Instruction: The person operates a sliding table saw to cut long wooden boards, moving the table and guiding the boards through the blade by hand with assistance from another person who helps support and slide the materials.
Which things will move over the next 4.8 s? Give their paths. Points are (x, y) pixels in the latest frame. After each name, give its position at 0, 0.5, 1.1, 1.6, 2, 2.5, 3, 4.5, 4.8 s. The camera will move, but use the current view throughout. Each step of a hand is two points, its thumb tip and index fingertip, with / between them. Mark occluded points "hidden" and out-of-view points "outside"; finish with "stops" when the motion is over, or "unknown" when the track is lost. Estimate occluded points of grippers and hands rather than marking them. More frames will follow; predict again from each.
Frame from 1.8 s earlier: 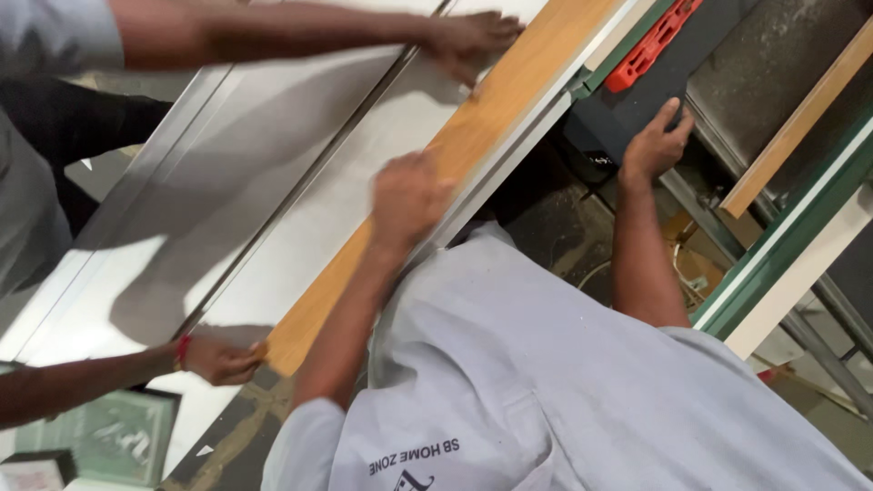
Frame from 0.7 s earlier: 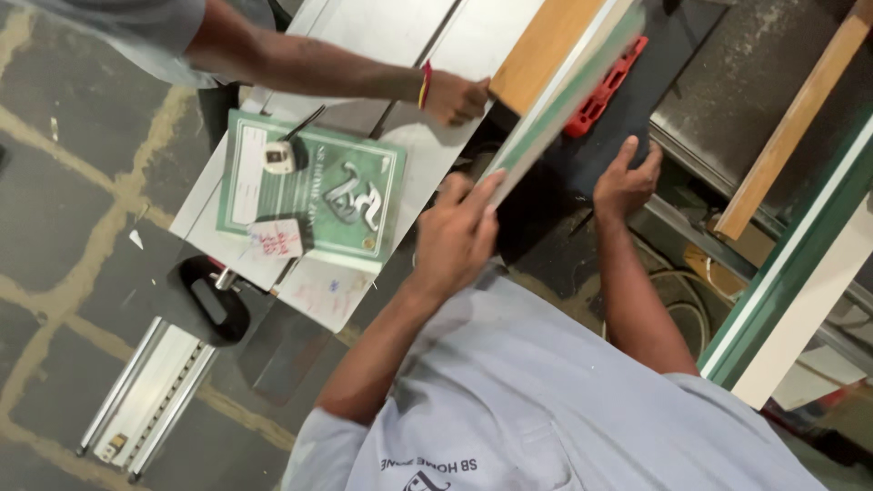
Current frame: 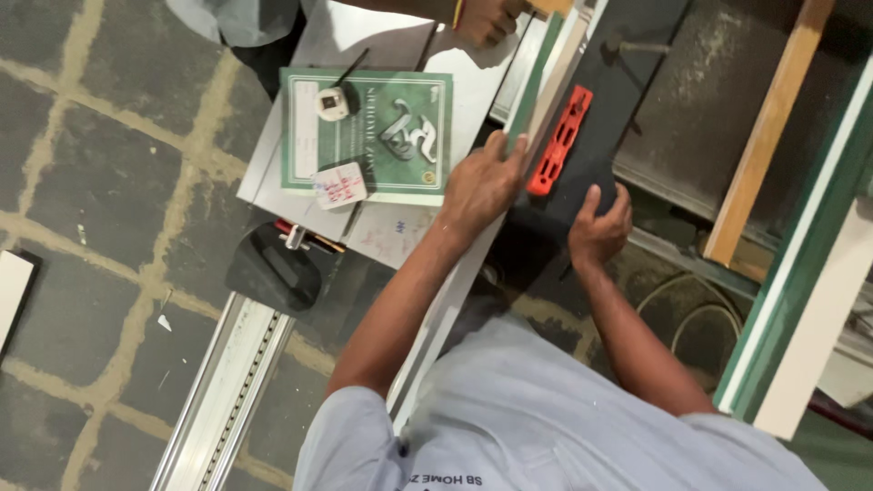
green and white push stick: (532, 82) outside (549, 11) (555, 102) (552, 107) (540, 143) (533, 160) (537, 167) (539, 164)
left hand: (508, 165)/(518, 138) (568, 30)/(583, 3) (530, 103)/(545, 75) (524, 202)/(540, 170) (511, 223)/(531, 192) (511, 257)/(514, 225) (501, 278)/(503, 243) stops
right hand: (596, 189)/(618, 186) (601, 182)/(628, 179) stops

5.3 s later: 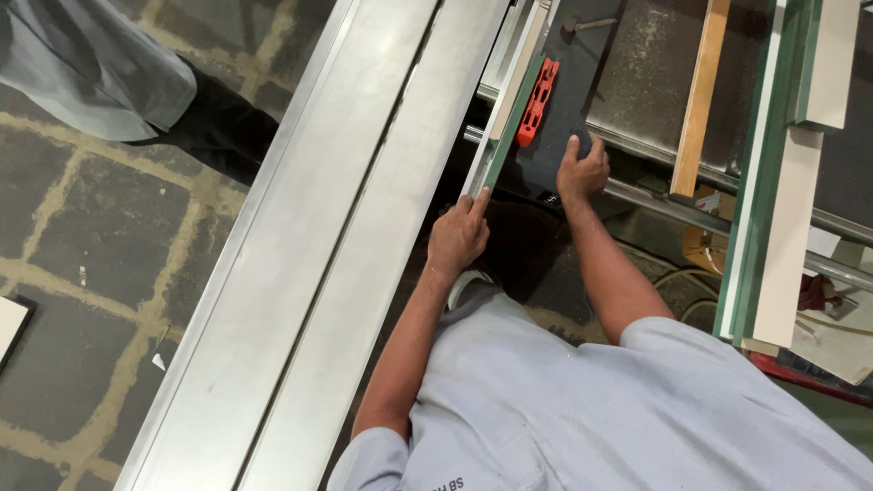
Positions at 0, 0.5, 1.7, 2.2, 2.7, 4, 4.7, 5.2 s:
green and white push stick: (513, 125) (510, 126) (511, 140) (504, 153) (498, 169) (637, 103) (632, 109) (647, 117)
long wood-grain board: hidden hidden hidden hidden (329, 294) (401, 272) (413, 242) (418, 220)
left hand: (484, 224)/(484, 187) (480, 221)/(483, 187) (488, 223)/(475, 180) (486, 222)/(470, 216) (458, 268)/(457, 261) (375, 329)/(351, 318) (421, 229)/(403, 234) (498, 177)/(469, 141)
right hand: (573, 138)/(592, 135) (575, 137)/(593, 135) (583, 141)/(603, 144) (581, 134)/(598, 132) (577, 129)/(596, 126) (619, 124)/(607, 129) (608, 138)/(597, 144) (613, 144)/(596, 150)

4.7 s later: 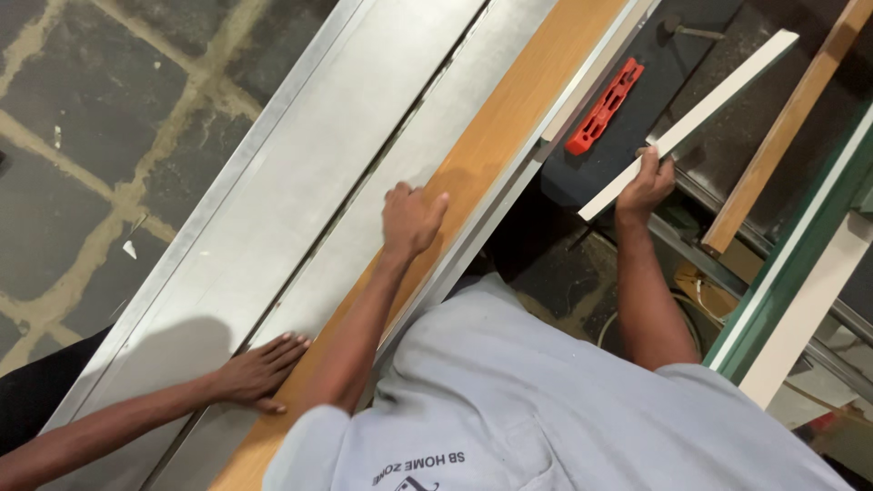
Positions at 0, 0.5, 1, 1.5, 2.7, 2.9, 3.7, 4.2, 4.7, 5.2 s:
green and white push stick: (689, 125) (704, 138) (537, 122) (421, 157) outside outside (585, 101) (574, 138) (564, 151) (559, 172)
long wood-grain board: (436, 211) (450, 190) (450, 205) (483, 140) hidden hidden hidden hidden hidden hidden
left hand: (446, 199)/(424, 201) (542, 164)/(519, 119) (495, 231)/(488, 197) (385, 267)/(381, 229) (596, 15)/outside outside (518, 191)/(534, 174) (502, 225)/(516, 211) (493, 232)/(506, 220) (492, 243)/(507, 232)
right hand: (655, 150)/(641, 153) (661, 158)/(641, 159) (555, 170)/(537, 162) (619, 132)/(640, 131) (623, 123)/(649, 126) (623, 121)/(647, 123) (618, 105)/(639, 108) (631, 102)/(649, 106) (631, 104)/(649, 109) (633, 117)/(649, 124)

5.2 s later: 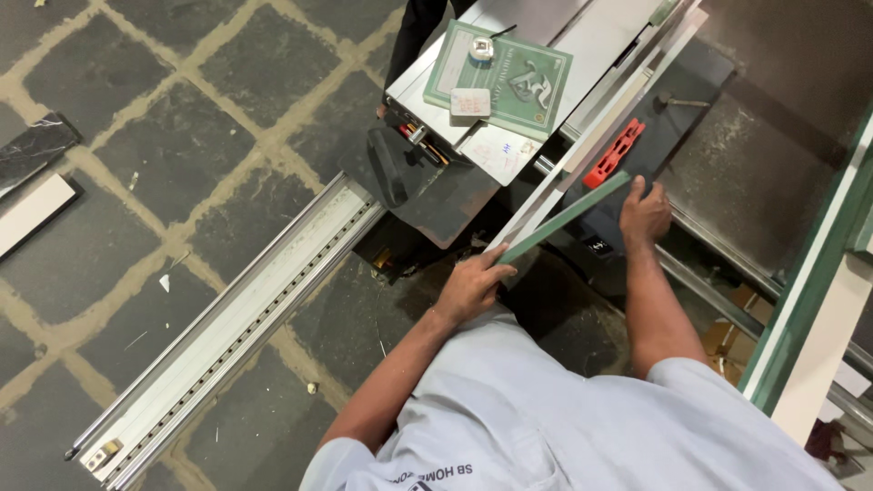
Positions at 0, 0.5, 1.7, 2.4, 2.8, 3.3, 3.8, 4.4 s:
green and white push stick: (563, 218) (583, 172) (579, 174) (580, 176) (576, 171) (579, 169) stops
left hand: (496, 280)/(511, 270) (531, 242)/(540, 230) (532, 258)/(548, 238) (539, 251)/(532, 246) (536, 244)/(528, 242) (538, 242)/(531, 239) stops
right hand: (639, 175)/(654, 183) (645, 172)/(659, 179) (649, 168)/(662, 174) (660, 158)/(671, 171) (654, 150)/(669, 166) (662, 150)/(674, 166) (664, 145)/(673, 162) (664, 142)/(674, 158)

